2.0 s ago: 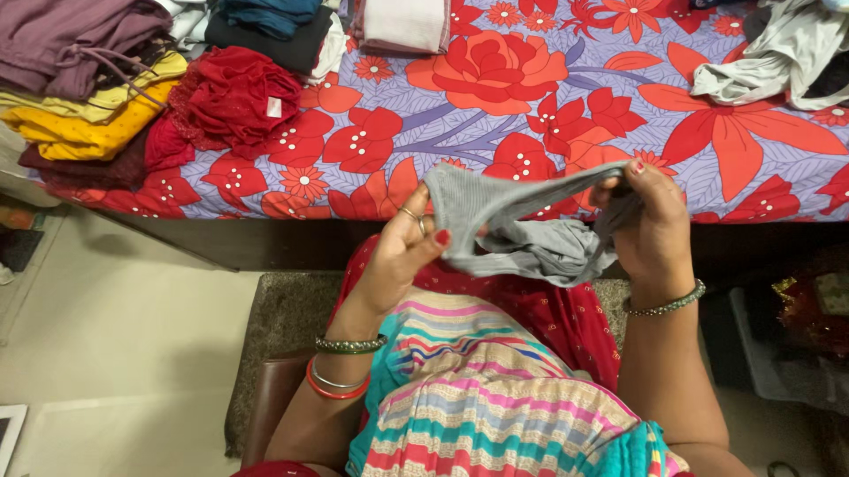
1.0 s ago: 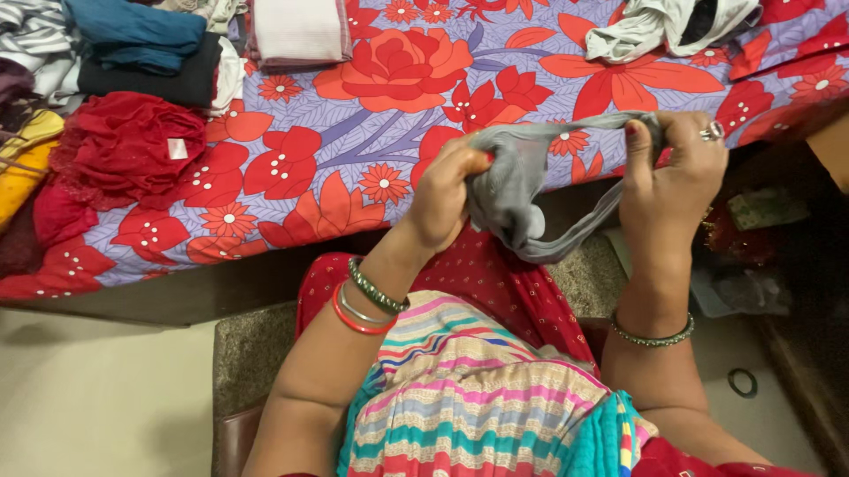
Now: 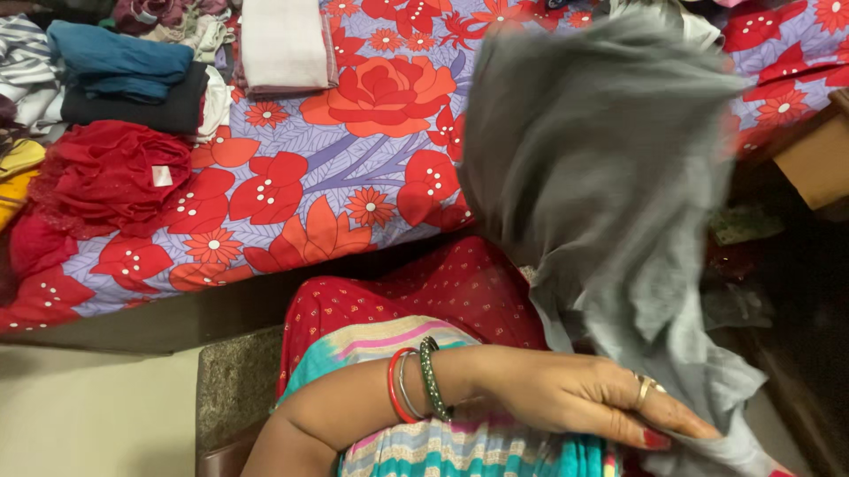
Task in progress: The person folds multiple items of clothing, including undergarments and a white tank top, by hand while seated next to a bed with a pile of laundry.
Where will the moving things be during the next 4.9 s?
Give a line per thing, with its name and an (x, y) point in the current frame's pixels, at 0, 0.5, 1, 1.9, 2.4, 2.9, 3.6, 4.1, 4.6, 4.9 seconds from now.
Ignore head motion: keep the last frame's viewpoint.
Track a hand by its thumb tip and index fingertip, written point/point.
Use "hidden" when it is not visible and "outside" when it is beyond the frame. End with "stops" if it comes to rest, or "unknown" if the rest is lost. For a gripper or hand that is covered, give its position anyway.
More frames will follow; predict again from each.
light grey tank top: (613, 225) (508, 236) (491, 189) (129, 302) outside (75, 426) (151, 410) (87, 355) (52, 352) (295, 424)
left hand: (651, 446)/(693, 438) (567, 282)/(579, 247) (255, 207)/(268, 213) (72, 242)/(98, 257) outside outside (131, 436)/(133, 420) outside outside outside
right hand: (537, 207)/(525, 193) (527, 191)/(501, 167) (626, 185)/(622, 138) (120, 285)/(123, 302) outside (117, 337)/(120, 338) (249, 328)/(252, 304) (142, 173)/(170, 170) (207, 117)/(216, 135) (289, 125)/(258, 141)

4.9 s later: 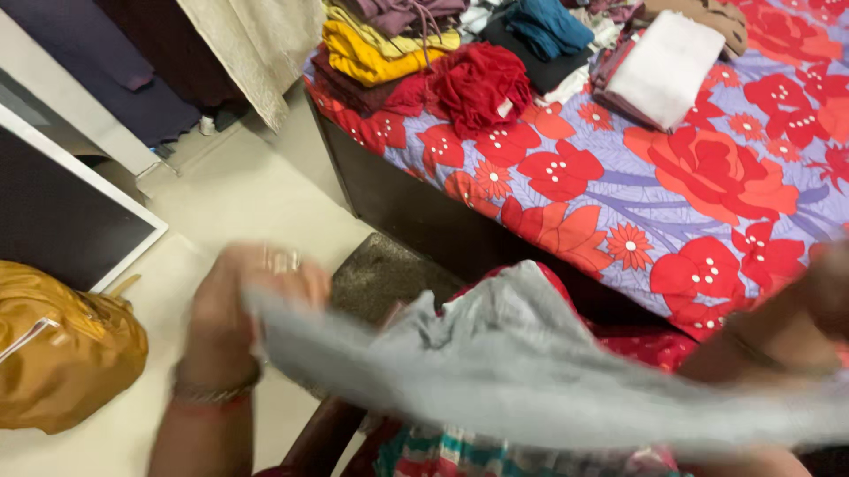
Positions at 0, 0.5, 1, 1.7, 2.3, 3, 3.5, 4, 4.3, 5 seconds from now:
light grey tank top: (511, 371) (438, 259) (428, 196) (448, 223) (524, 195) (540, 321) (592, 314) (612, 279) (599, 315) (580, 269)
left hand: (304, 235)/(313, 222) (321, 189)/(350, 190) (355, 117)/(355, 87) (341, 134)/(352, 123) (329, 96)/(308, 73) (581, 246)/(600, 196) (533, 305)/(569, 284) (557, 264)/(555, 233) (568, 299)/(577, 244) (578, 288)/(577, 265)
right hand: (707, 156)/(644, 146) (562, 192)/(533, 202) (612, 184)/(541, 189) (597, 236)/(566, 230) (806, 205)/(772, 198) (651, 223)/(620, 212) (645, 315)/(638, 304) (666, 320)/(688, 302) (684, 332)/(714, 289) (557, 337)/(570, 288)

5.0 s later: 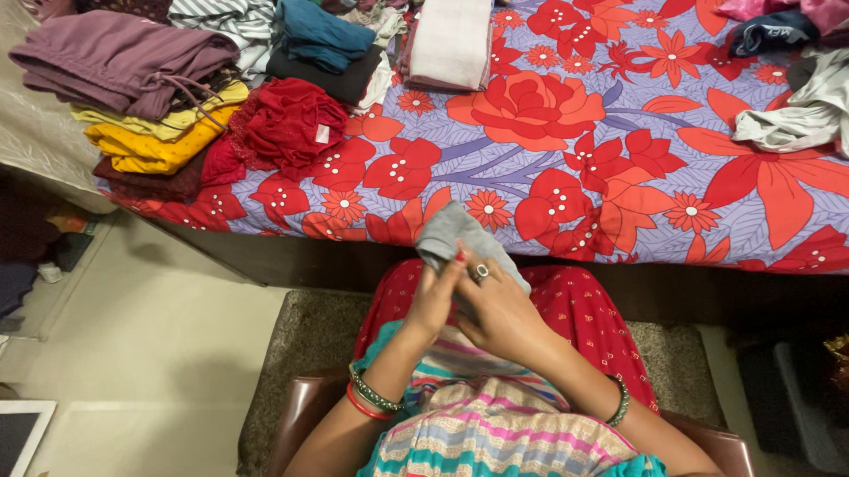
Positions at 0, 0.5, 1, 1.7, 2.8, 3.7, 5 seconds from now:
light grey tank top: (458, 245) (460, 266) (460, 243) (526, 247) (440, 80) (323, 49) (323, 49)
white tank top: (800, 117) (800, 117) (800, 117) (800, 117) (800, 117) (800, 117) outside
left hand: (463, 263)/(459, 240) (433, 247)/(441, 233) (442, 244)/(448, 226) (437, 177)/(414, 144) (388, 142)/(387, 137) (397, 145)/(397, 141) (571, 209)/(576, 185)
right hand: (461, 315)/(450, 269) (469, 294)/(488, 233) (478, 301)/(470, 244) (555, 257)/(535, 250) (426, 97)/(433, 72) (560, 147)/(581, 125) (741, 135)/(818, 116)

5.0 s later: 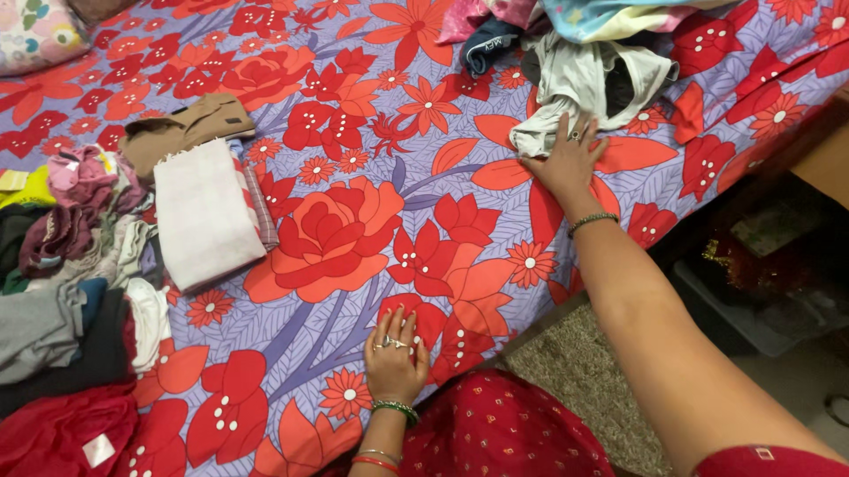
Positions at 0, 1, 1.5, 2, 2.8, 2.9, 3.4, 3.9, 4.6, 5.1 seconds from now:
white tank top: (577, 86) (395, 276) (390, 268) stops
dark grey boxer briefs: (618, 86) (618, 86) (589, 72) (540, 151) outside outside outside outside outside outside
left hand: (419, 342)/(409, 313) (416, 347)/(412, 324) (413, 346)/(413, 322) (415, 343)/(413, 318) (420, 426)/(417, 404) (398, 452)/(409, 430) outside outside outside outside
right hand: (522, 161)/(567, 116) (473, 215)/(466, 198) (562, 121)/(580, 107) (506, 215)/(515, 190) (446, 458)/(431, 410) outside/(448, 443) outside (446, 471)/(437, 445) outside outside

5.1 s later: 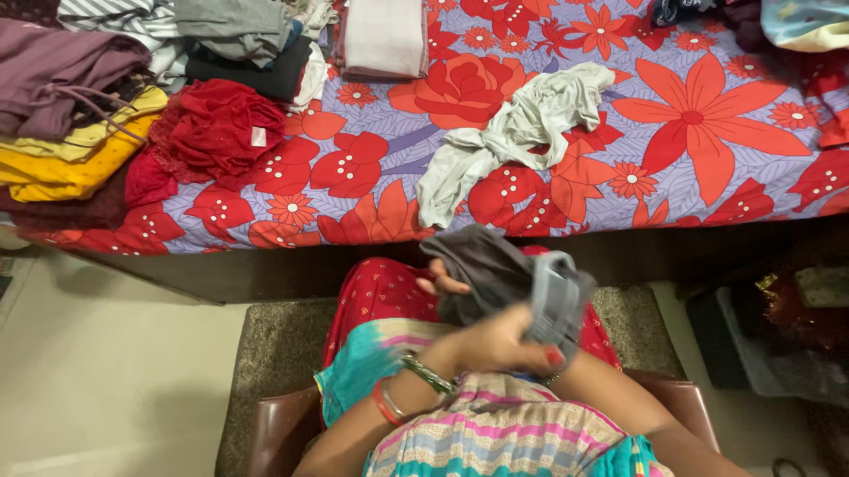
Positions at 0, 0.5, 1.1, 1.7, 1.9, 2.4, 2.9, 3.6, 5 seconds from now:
dark grey boxer briefs: (507, 285) (523, 244) (465, 268) (480, 246) (493, 242) (514, 291) (571, 298) (609, 286) (489, 277)
left hand: (548, 350)/(559, 316) (455, 304)/(461, 266) (407, 242)/(442, 226) (500, 272)/(499, 251) (509, 270)/(513, 262) (579, 351)/(584, 344) (586, 410)/(587, 373) (566, 400)/(554, 393) (450, 246)/(457, 237)
right hand: (459, 257)/(440, 251) (599, 189)/(567, 181) (579, 213)/(565, 211) (533, 270)/(521, 265) (523, 280)/(513, 274) (517, 296)/(513, 280) (518, 240)/(522, 226) (555, 236)/(565, 203) (542, 209)/(532, 215)

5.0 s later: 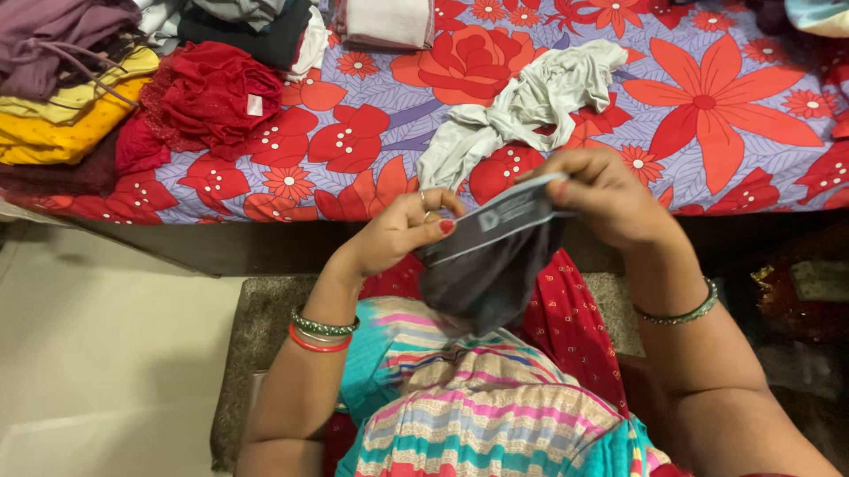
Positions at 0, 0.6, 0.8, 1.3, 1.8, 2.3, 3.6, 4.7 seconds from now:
dark grey boxer briefs: (488, 262) (456, 231) (464, 207) (470, 227) (507, 269) (477, 228) (483, 261) (457, 271)
left hand: (450, 229)/(458, 220) (390, 181)/(369, 170) (384, 172)/(363, 139) (424, 205)/(382, 198) (397, 238)/(450, 220) (483, 212)/(483, 171) (445, 240)/(457, 198) (450, 231)/(484, 173)
right hand: (547, 195)/(536, 201) (566, 192)/(558, 177) (579, 183)/(566, 172) (588, 159)/(632, 169) (609, 189)/(650, 184) (478, 261)/(500, 236) (497, 234)/(513, 203) (487, 364)/(450, 311)

